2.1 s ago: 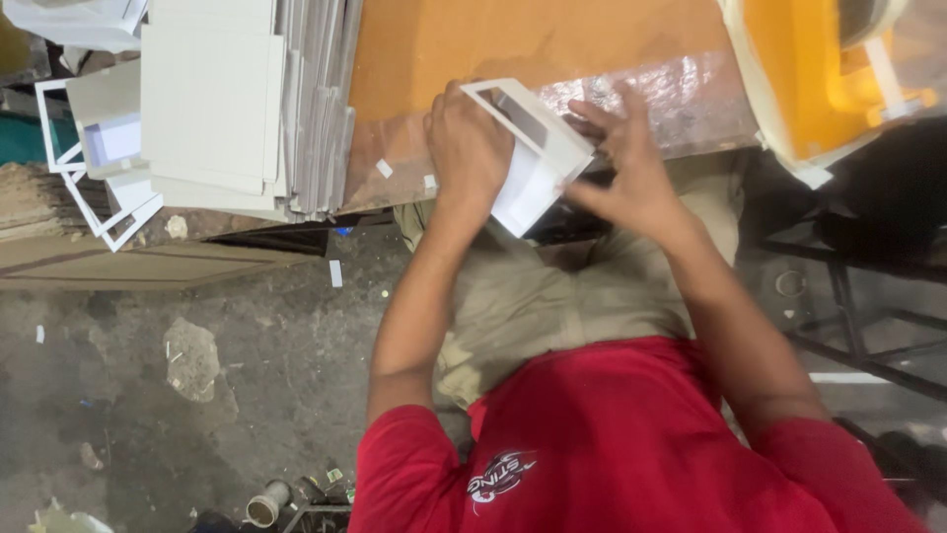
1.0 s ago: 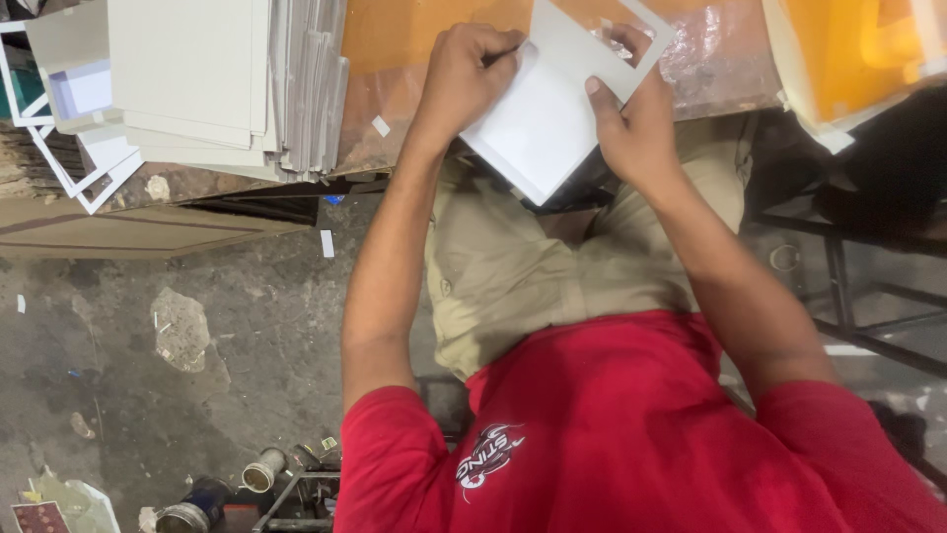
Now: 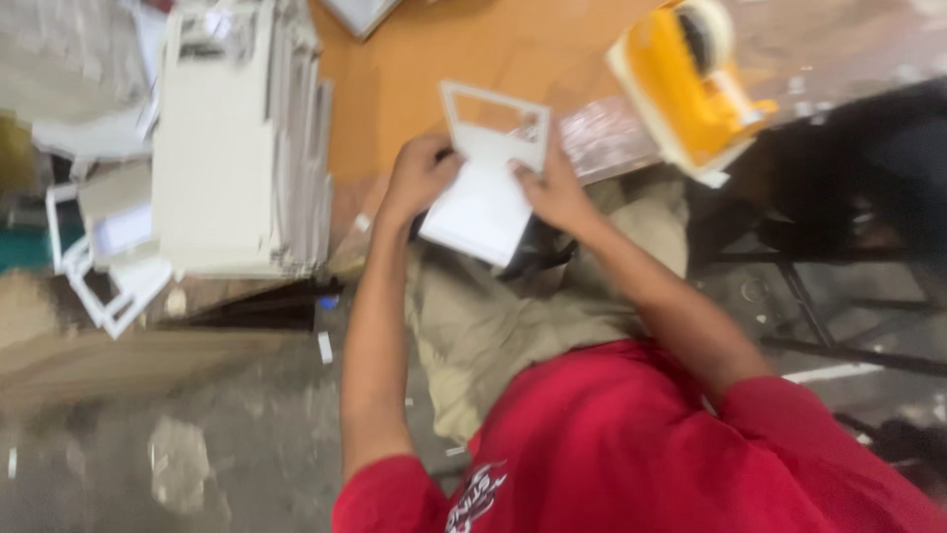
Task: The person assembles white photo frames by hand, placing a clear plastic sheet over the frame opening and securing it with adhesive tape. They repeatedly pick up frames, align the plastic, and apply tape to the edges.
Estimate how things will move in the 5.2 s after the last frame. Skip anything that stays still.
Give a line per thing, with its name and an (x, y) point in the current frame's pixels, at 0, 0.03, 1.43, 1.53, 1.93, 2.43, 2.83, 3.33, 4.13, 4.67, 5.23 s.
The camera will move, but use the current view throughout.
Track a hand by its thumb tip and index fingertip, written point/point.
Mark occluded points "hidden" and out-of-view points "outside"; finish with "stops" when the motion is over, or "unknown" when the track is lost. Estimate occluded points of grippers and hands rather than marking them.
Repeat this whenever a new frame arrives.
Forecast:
white cardboard photo frame: (485, 175) (486, 174) (430, 137) (436, 143) (500, 148) (495, 160) (499, 164) (495, 165) (478, 158) (482, 153) (494, 156)
small piece of tape: hidden hidden (506, 88) (508, 97) (533, 80) (529, 95) (537, 114) (532, 119) (509, 86) (491, 107) (496, 110)
left hand: (458, 161)/(461, 154) (457, 159)/(461, 151) (391, 135)/(373, 107) (400, 137)/(378, 112) (445, 148)/(430, 132) (453, 151)/(442, 136) (457, 150)/(451, 138) (453, 148)/(450, 136) (436, 148)/(421, 133) (460, 171)/(449, 167) (466, 182)/(462, 122)
right hand: (514, 165)/(526, 120) (512, 163)/(527, 117) (525, 86)/(527, 58) (524, 86)/(523, 63) (552, 72)/(547, 46) (538, 95)/(522, 35) (546, 109)/(517, 48) (540, 113)/(521, 70) unknown

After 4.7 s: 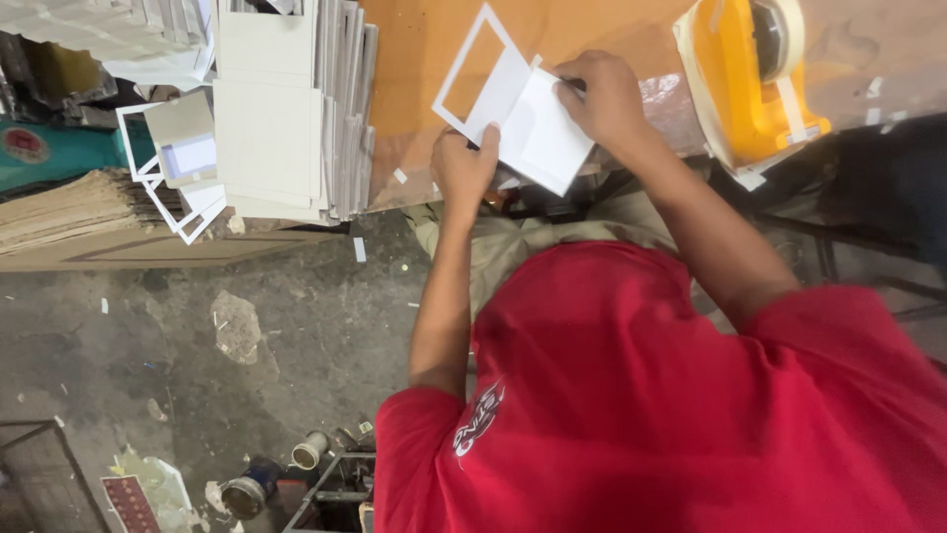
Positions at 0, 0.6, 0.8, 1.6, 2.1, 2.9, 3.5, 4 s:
white cardboard photo frame: (518, 113) (529, 118) (528, 107) (547, 118) (546, 125) (508, 129) (508, 117) (511, 129)
left hand: (492, 129)/(480, 120) (495, 145)/(503, 70) (460, 133)/(507, 52) (515, 77)/(520, 49) (530, 60)/(541, 34) (540, 176)/(530, 160) (530, 170)/(526, 152) (531, 176)/(525, 161)
right hand: (558, 90)/(556, 73) (556, 91)/(552, 80) (558, 90)/(557, 80) (557, 94)/(556, 82) (560, 77)/(578, 61) (609, 145)/(611, 136) (817, 177)/(821, 165) (792, 178)/(790, 170)

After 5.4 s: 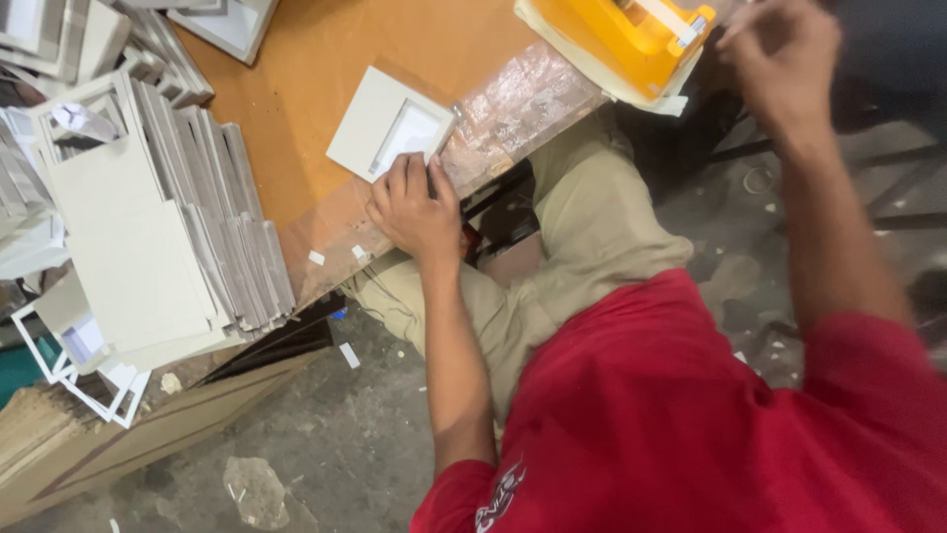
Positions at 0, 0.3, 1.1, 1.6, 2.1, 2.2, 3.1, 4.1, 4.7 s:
small piece of tape: hidden hidden hidden hidden outside outside (447, 145) hidden hidden
small piece of tape: hidden hidden hidden hidden hidden outside (455, 67) (451, 54) hidden
left hand: (434, 158)/(420, 155) (432, 158)/(418, 156) (434, 157)/(419, 154) (434, 157)/(420, 154) (438, 152)/(423, 150) (439, 151)/(424, 148) (431, 155)/(407, 144) (438, 150)/(432, 129) (437, 139)/(427, 132)
right hand: (727, 24)/(735, 11) (683, 73)/(727, 19) outside (680, 4)/outside (768, 17)/outside (819, 15)/outside (445, 134)/(461, 65) (446, 119)/(455, 55) (455, 124)/(454, 56)

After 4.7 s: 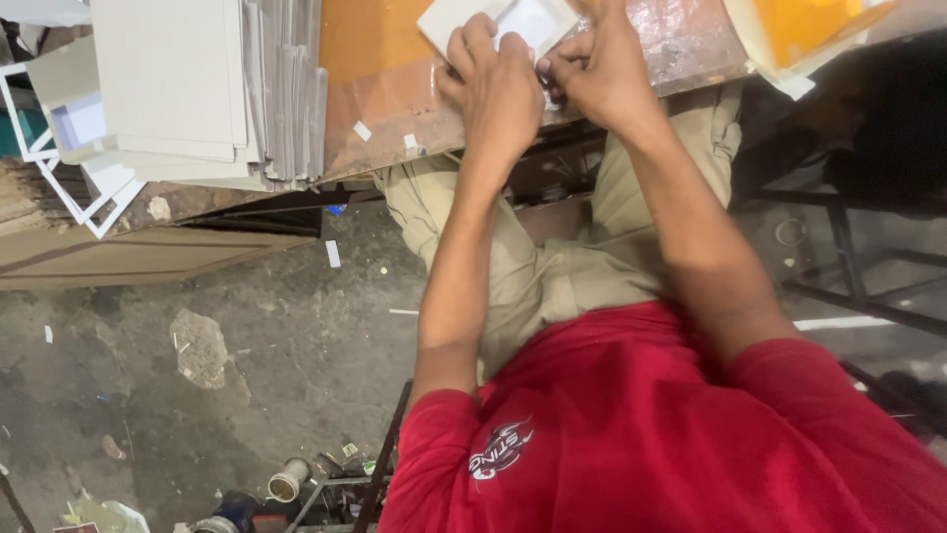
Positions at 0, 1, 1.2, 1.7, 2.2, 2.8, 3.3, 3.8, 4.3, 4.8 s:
white cardboard photo frame: (500, 21) (518, 19) (510, 58) (518, 118) (533, 152) (561, 164) (485, 87) stops
small piece of tape: hidden (544, 70) (547, 113) (547, 166) hidden hidden hidden hidden hidden hidden
small piece of tape: hidden outside (585, 38) (608, 120) (648, 144) (640, 102) (573, 79) (544, 95) (531, 103) (534, 105)
left hand: (525, 67)/(517, 56) (522, 98)/outside (524, 130)/(485, 13) (538, 187)/(497, 88) (571, 225)/(509, 131) (569, 254)/(532, 127) (480, 139)/(481, 76) (535, 116)/(524, 114) stops
right hand: (547, 60)/outside (548, 58)/(588, 0) (555, 98)/(597, 32) (555, 158)/(610, 116) (581, 191)/(651, 138) (602, 138)/(646, 104) (575, 97)/(583, 76) (548, 83)/outside (535, 89)/outside (537, 91)/(552, 31)

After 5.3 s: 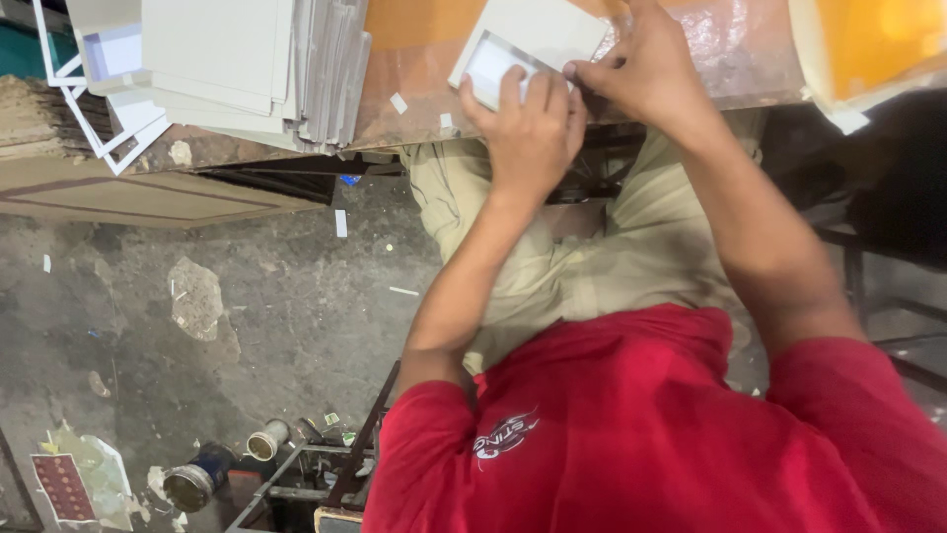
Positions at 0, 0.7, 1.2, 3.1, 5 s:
white cardboard photo frame: (528, 41) (550, 45) (549, 38) (543, 35) (541, 22)
small piece of tape: (574, 74) (571, 67) hidden (558, 65) (560, 57)
left hand: (574, 91)/(556, 75) (570, 93)/(504, 3) (575, 87)/outside (556, 90)/outside (552, 88)/outside
right hand: (573, 66)/(605, 10) (590, 72)/(601, 58) (593, 70)/outside outside outside

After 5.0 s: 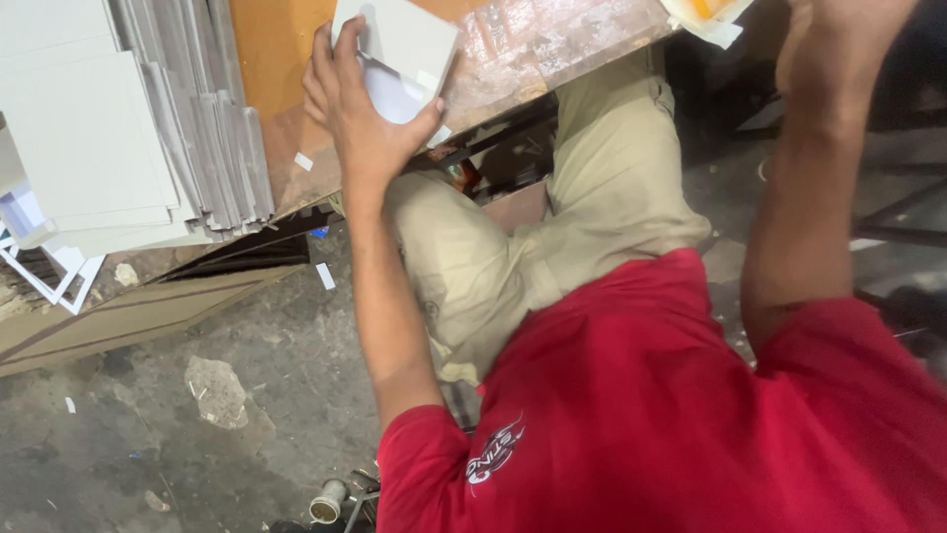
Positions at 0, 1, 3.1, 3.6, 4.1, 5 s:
white cardboard photo frame: (395, 56) (380, 63) hidden hidden (387, 67) (440, 120)
left hand: (434, 109)/(357, 26) (408, 84)/(327, 33) unknown
right hand: outside (475, 93)/(481, 71) (421, 47)/(426, 64) (419, 44)/(429, 48) (399, 23)/(419, 35) (433, 60)/(444, 28)

